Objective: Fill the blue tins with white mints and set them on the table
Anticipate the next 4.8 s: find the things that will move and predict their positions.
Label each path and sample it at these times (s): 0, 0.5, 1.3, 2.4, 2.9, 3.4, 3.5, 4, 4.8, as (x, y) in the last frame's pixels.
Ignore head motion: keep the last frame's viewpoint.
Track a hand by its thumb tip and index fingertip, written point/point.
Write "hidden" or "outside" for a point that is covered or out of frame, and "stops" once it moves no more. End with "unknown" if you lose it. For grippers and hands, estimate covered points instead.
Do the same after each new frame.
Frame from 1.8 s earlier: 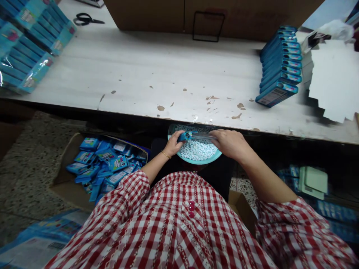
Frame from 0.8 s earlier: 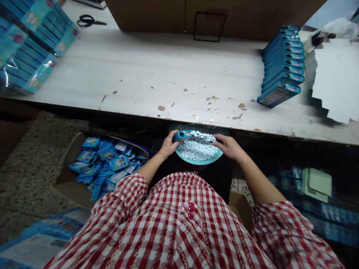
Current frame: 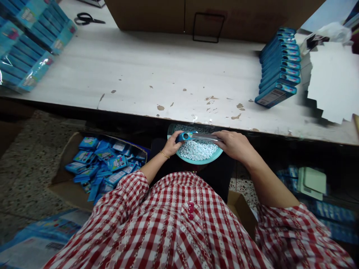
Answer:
metal scoop: (206, 137) (214, 133) (204, 126) (245, 114) (214, 142) (205, 145) (206, 147) (210, 150) (217, 147)
blue mint tin: (186, 136) (190, 135) (196, 134) (274, 102) stops
left hand: (184, 142)/(183, 133) (191, 141)/(186, 132) (192, 139)/(188, 130) (135, 159)/(129, 157) (145, 175)/(143, 167) (133, 180)/(131, 176) (134, 179)/(132, 176) (130, 172)/(129, 170) (167, 182)/(172, 166)
right hand: (215, 142)/(211, 136) (220, 140)/(219, 134) (210, 134)/(211, 128) (240, 123)/(243, 114) (212, 151)/(216, 143) (205, 154)/(206, 148) (206, 155)/(208, 150) (209, 158)/(212, 154) (223, 151)/(221, 146)

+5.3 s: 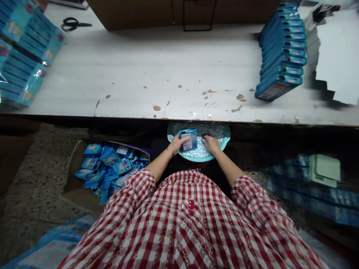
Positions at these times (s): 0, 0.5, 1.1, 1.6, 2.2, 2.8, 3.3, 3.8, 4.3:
metal scoop: (203, 140) (203, 134) (201, 135) (209, 134) (198, 137) (200, 132) (203, 132) stops
blue mint tin: (188, 139) (179, 134) (188, 134) (185, 133) (179, 134) (187, 133) (189, 132) (187, 134) (180, 132)
left hand: (190, 136)/(187, 134) (181, 138)/(177, 131) (188, 139)/(189, 130) (186, 138)/(184, 129) (181, 136)/(178, 130) (189, 138)/(189, 129) (190, 138)/(189, 129) (188, 136)/(185, 131) (182, 138)/(179, 130)
right hand: (203, 141)/(203, 139) (211, 140)/(207, 134) (211, 138)/(206, 133) (222, 138)/(218, 133) (204, 142)/(202, 137) (209, 135)/(205, 131) (213, 135)/(210, 131) unknown

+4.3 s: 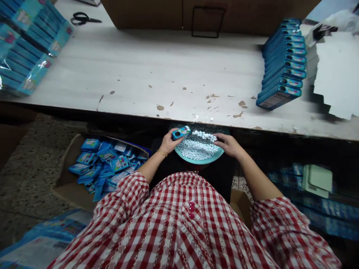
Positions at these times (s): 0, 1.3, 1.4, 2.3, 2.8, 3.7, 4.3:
metal scoop: (205, 136) (216, 140) (211, 143) (206, 134) (204, 134) (201, 142) (204, 136)
blue mint tin: (181, 133) (185, 132) (183, 134) (187, 134) (191, 134) (187, 137) (187, 136)
left hand: (183, 139)/(180, 131) (187, 138)/(185, 130) (186, 137)/(183, 131) (189, 139)/(188, 131) (192, 140)/(191, 131) (188, 138)/(186, 132) (189, 141)/(189, 132)
right hand: (213, 143)/(209, 137) (223, 144)/(220, 139) (218, 146)/(215, 142) (216, 141)/(211, 136) (212, 136)/(208, 134) (201, 144)/(200, 140) (214, 142)/(209, 136)

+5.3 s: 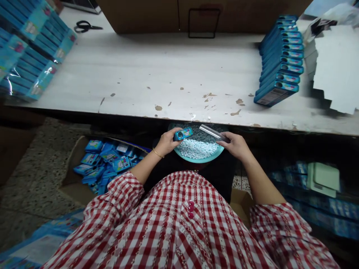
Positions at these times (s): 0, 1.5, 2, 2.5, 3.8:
metal scoop: (213, 133) (207, 133) (205, 143) (200, 143) (205, 133)
blue mint tin: (183, 134) hidden hidden (276, 102) (276, 102)
blue mint tin: hidden hidden (106, 157) (147, 172) (184, 134)
left hand: (182, 141)/(184, 131) (144, 173)/(139, 170) (124, 160)/(120, 158) (140, 168)/(144, 161) (187, 139)/(184, 130)
right hand: (217, 141)/(216, 135) (206, 141)/(208, 133) (205, 152)/(206, 146) (201, 151)/(202, 147) (213, 139)/(210, 135)

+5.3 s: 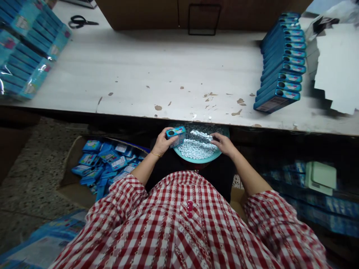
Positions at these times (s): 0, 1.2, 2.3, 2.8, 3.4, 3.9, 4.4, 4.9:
blue mint tin: (176, 135) (188, 139) (190, 134) (186, 138) (180, 133) (188, 136) stops
left hand: (178, 137)/(174, 130) (189, 135)/(184, 133) (191, 140)/(192, 131) (187, 135)/(183, 133) (182, 138)/(179, 131) (191, 141)/(192, 132) (189, 140)/(188, 131) (188, 136)/(184, 131)
right hand: (210, 142)/(208, 137) (199, 143)/(198, 141) (208, 137)/(207, 134) (203, 144)/(202, 141) (213, 141)/(210, 136) (207, 138)/(207, 136) (214, 140)/(211, 134) (199, 143)/(198, 139)

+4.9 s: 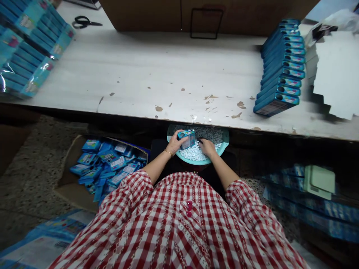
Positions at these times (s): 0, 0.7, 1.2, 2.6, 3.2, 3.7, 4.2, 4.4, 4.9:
metal scoop: (200, 140) (201, 139) (205, 137) (259, 104) (280, 95) (278, 77) (282, 60) (284, 50) (284, 32)
blue mint tin: (187, 138) (189, 138) (190, 137) (265, 115) (272, 116) stops
left hand: (188, 138)/(184, 132) (191, 142)/(191, 133) (190, 142)/(191, 134) (186, 136)/(184, 128) (170, 142)/(168, 137) (168, 142)/(165, 138) (165, 140)/(162, 140) stops
right hand: (199, 144)/(198, 141) (210, 143)/(207, 138) (215, 141)/(213, 136) (281, 113)/(271, 100) (286, 110)/(285, 98) (281, 92)/(278, 84) (285, 74)/(283, 69) (288, 64)/(285, 59) (286, 47)/(284, 47)

